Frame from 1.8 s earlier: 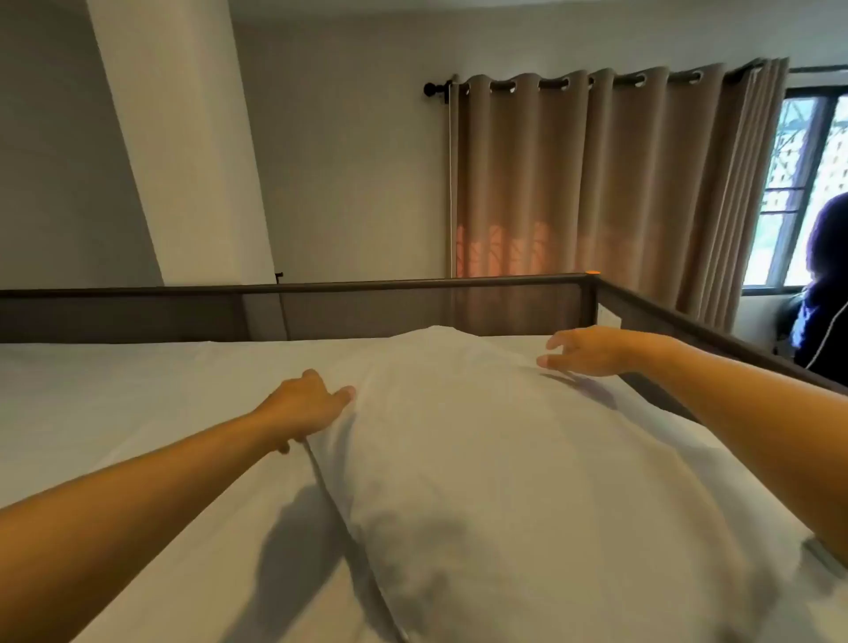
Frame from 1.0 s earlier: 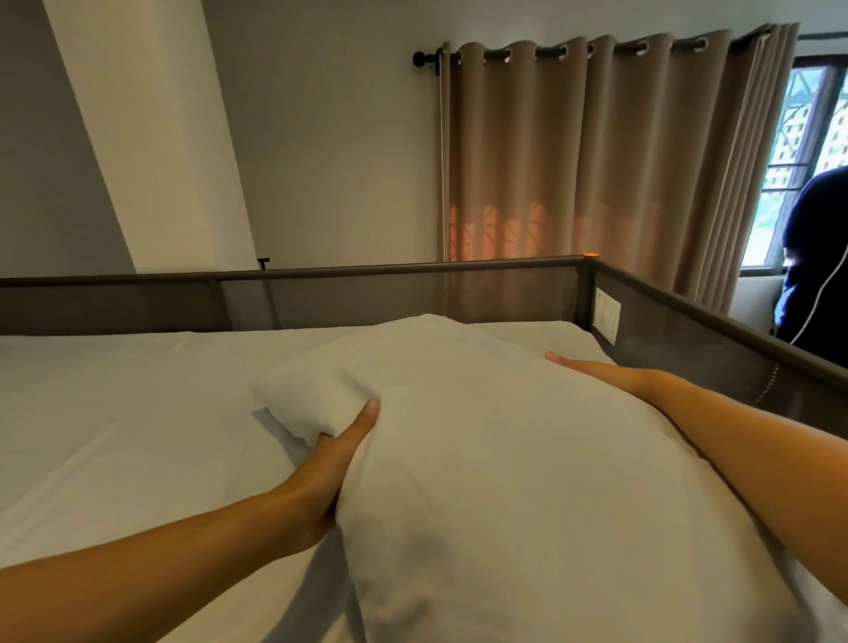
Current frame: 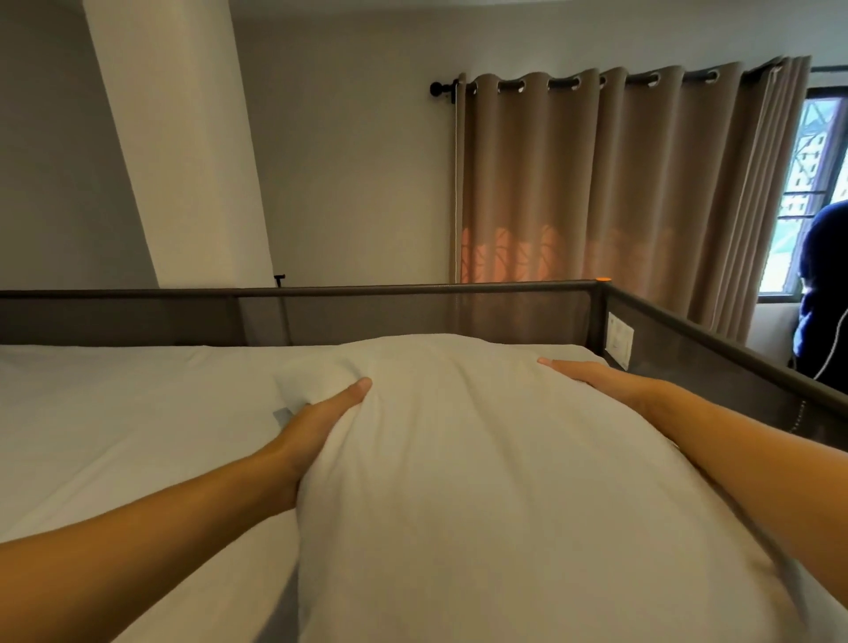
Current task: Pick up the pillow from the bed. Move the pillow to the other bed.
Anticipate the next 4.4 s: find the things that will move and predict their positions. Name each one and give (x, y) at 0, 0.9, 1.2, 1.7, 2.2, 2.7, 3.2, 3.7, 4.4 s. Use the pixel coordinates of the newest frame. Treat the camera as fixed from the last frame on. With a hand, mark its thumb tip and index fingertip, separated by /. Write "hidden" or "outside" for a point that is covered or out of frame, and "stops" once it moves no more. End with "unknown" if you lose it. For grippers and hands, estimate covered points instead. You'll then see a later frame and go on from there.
white pillow: (504, 491) (440, 459) (408, 463) (404, 442) (50, 279) hidden hidden hidden hidden
left hand: (373, 379)/(371, 397) (355, 335)/(322, 287) (333, 387)/(323, 322) (322, 346)/(328, 284) outside unknown
right hand: (542, 360)/(532, 388) (476, 346)/(476, 309) (454, 388)/(453, 333) (441, 347)/(434, 291) (194, 18)/outside unknown

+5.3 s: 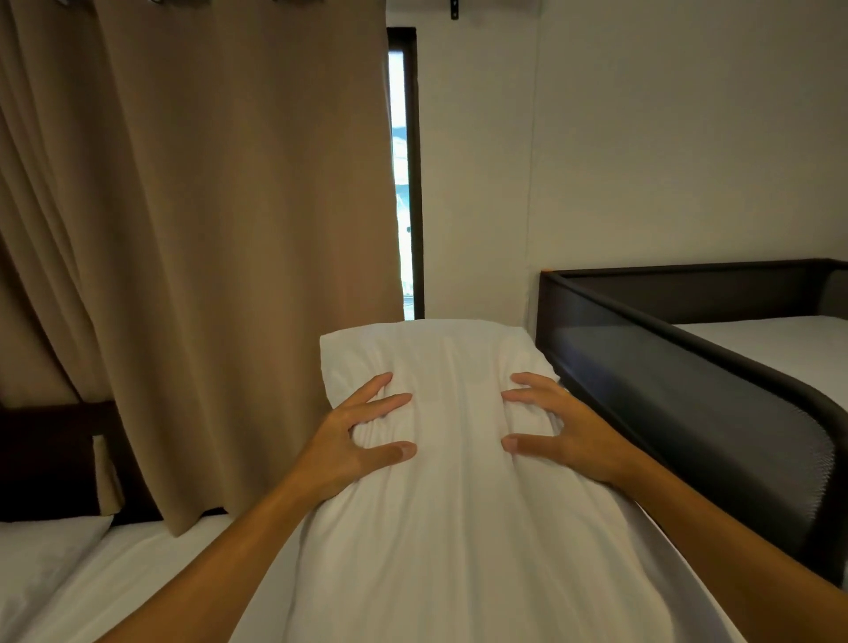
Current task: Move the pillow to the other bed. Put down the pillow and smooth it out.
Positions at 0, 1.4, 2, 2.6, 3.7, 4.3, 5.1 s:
white pillow: (464, 510) (452, 373) (489, 312) (555, 269) (657, 278) (694, 266) (702, 293)
left hand: (412, 445)/(408, 391) (423, 337)/(426, 306) (460, 265)/(465, 234) (534, 211)/(542, 184) (648, 197)/(664, 185) (688, 187)/(703, 177) (714, 231)/(733, 220)
right hand: (505, 441)/(500, 391) (483, 340)/(487, 313) (517, 268)/(525, 240) (584, 202)/(600, 181) (698, 190)/(717, 194) (728, 180)/(758, 183) (753, 232)/(775, 231)

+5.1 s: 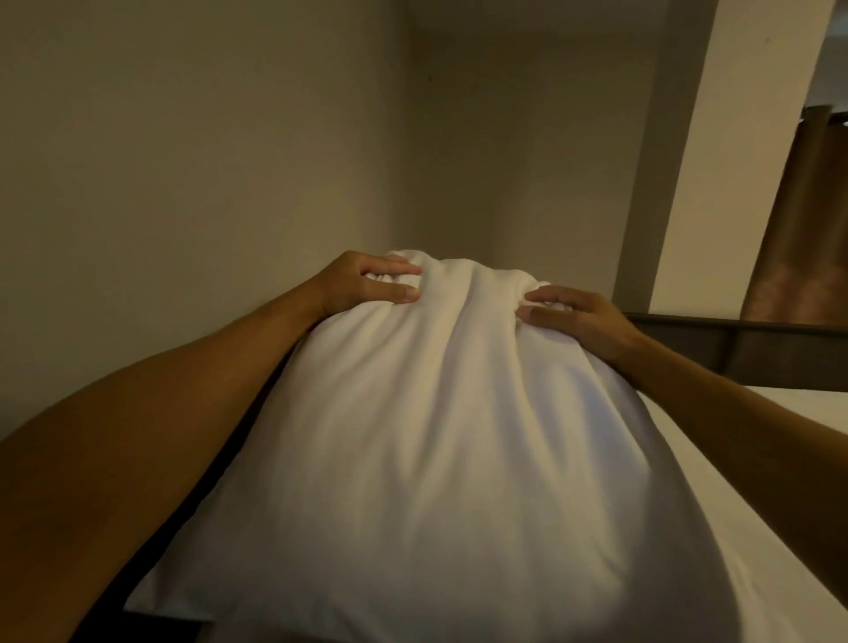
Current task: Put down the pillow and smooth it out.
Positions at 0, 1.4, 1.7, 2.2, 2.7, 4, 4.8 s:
white pillow: (457, 444) (446, 490) (441, 484) (438, 480) (427, 484) (424, 510) (424, 510)
left hand: (415, 300)/(422, 272) (407, 404)/(411, 382) (400, 416)/(405, 394) (398, 388)/(401, 368) (385, 387)/(380, 368) (424, 408)/(430, 388) (414, 462)/(423, 424)
right hand: (523, 306)/(521, 297) (493, 406)/(500, 392) (499, 420)/(506, 405) (492, 397)/(500, 383) (498, 412)/(510, 411) (458, 413)/(469, 395) (499, 475)/(507, 445)

